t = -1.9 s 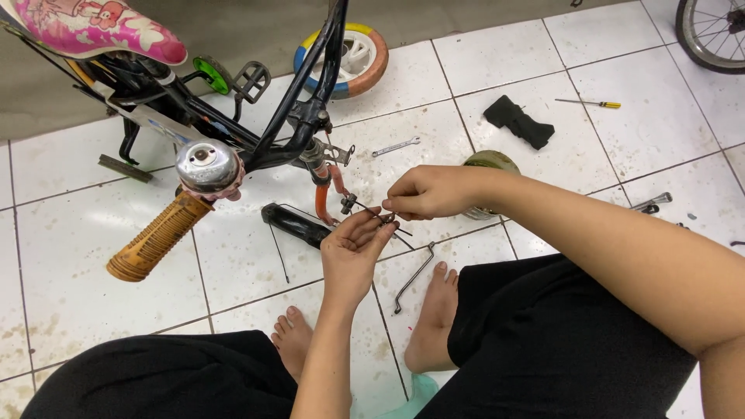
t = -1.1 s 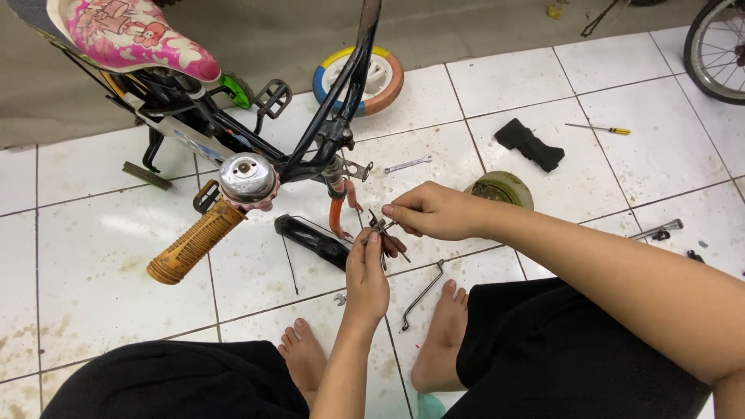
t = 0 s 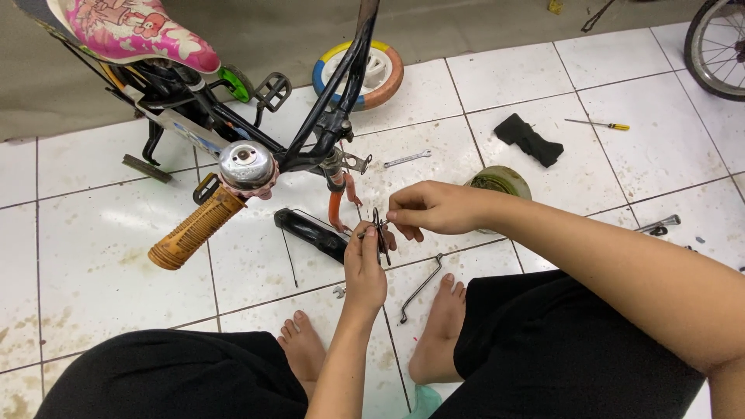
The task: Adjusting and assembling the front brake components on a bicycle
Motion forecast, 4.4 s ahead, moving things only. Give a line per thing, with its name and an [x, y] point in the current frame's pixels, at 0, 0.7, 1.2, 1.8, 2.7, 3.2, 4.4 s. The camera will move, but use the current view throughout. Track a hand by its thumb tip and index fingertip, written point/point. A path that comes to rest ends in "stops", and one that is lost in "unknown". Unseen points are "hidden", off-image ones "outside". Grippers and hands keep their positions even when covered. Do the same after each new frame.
right hand: [392, 217]/[401, 234] [384, 219]/[387, 228] [382, 218]/[398, 241] [390, 229]/[397, 234] [385, 221]/[399, 238] [387, 230]/[396, 235] [391, 225]/[404, 244]

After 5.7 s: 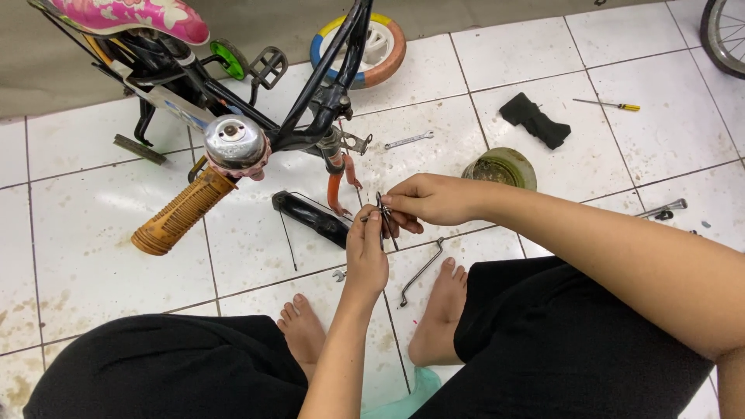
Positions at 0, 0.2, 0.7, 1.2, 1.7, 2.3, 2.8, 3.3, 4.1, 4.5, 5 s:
black metal brake caliper: [384, 216] [385, 217] [384, 219] [385, 218] [382, 217] [378, 217] [383, 219] [382, 222] [384, 216] [387, 206] [397, 206]
left hand: [374, 210]/[393, 227] [374, 210]/[392, 227] [373, 209]/[390, 227] [375, 210]/[389, 230] [370, 209]/[387, 229] [366, 210]/[381, 230] [371, 209]/[385, 234] [370, 210]/[386, 232] [371, 206]/[387, 229] [356, 205]/[372, 199] [385, 203]/[382, 196]
right hand: [388, 201]/[403, 228] [385, 200]/[400, 224] [385, 203]/[396, 223] [385, 201]/[409, 224] [385, 208]/[401, 226] [378, 206]/[389, 220] [382, 198]/[402, 223] [379, 207]/[399, 226] [385, 199]/[410, 223] [393, 188]/[416, 214] [395, 186]/[425, 206]

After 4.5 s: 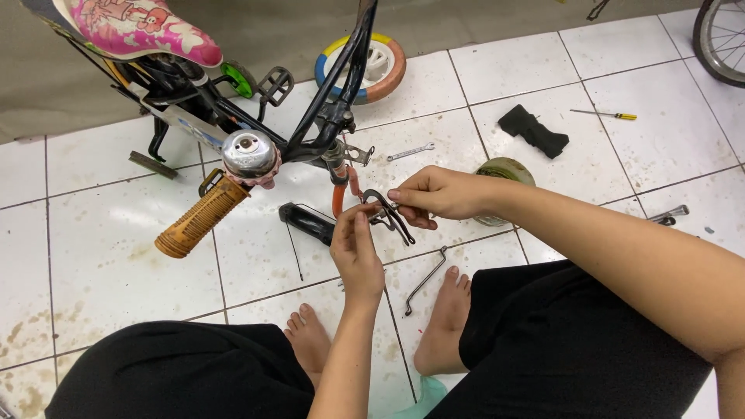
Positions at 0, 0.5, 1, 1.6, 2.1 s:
black metal brake caliper: [388, 214] [397, 214] [445, 202] [446, 207] [437, 216]
black bicycle fender with wire stay: [312, 222] [312, 222] [312, 222] [344, 234] [359, 248]
left hand: [358, 214]/[373, 208] [386, 212]/[383, 205] [326, 229]/[313, 231] [327, 223]/[320, 235] [351, 247]/[348, 256]
right hand: [393, 197]/[415, 221] [395, 196]/[424, 214] [447, 193]/[458, 201] [457, 204]/[460, 207] [449, 208]/[449, 214]

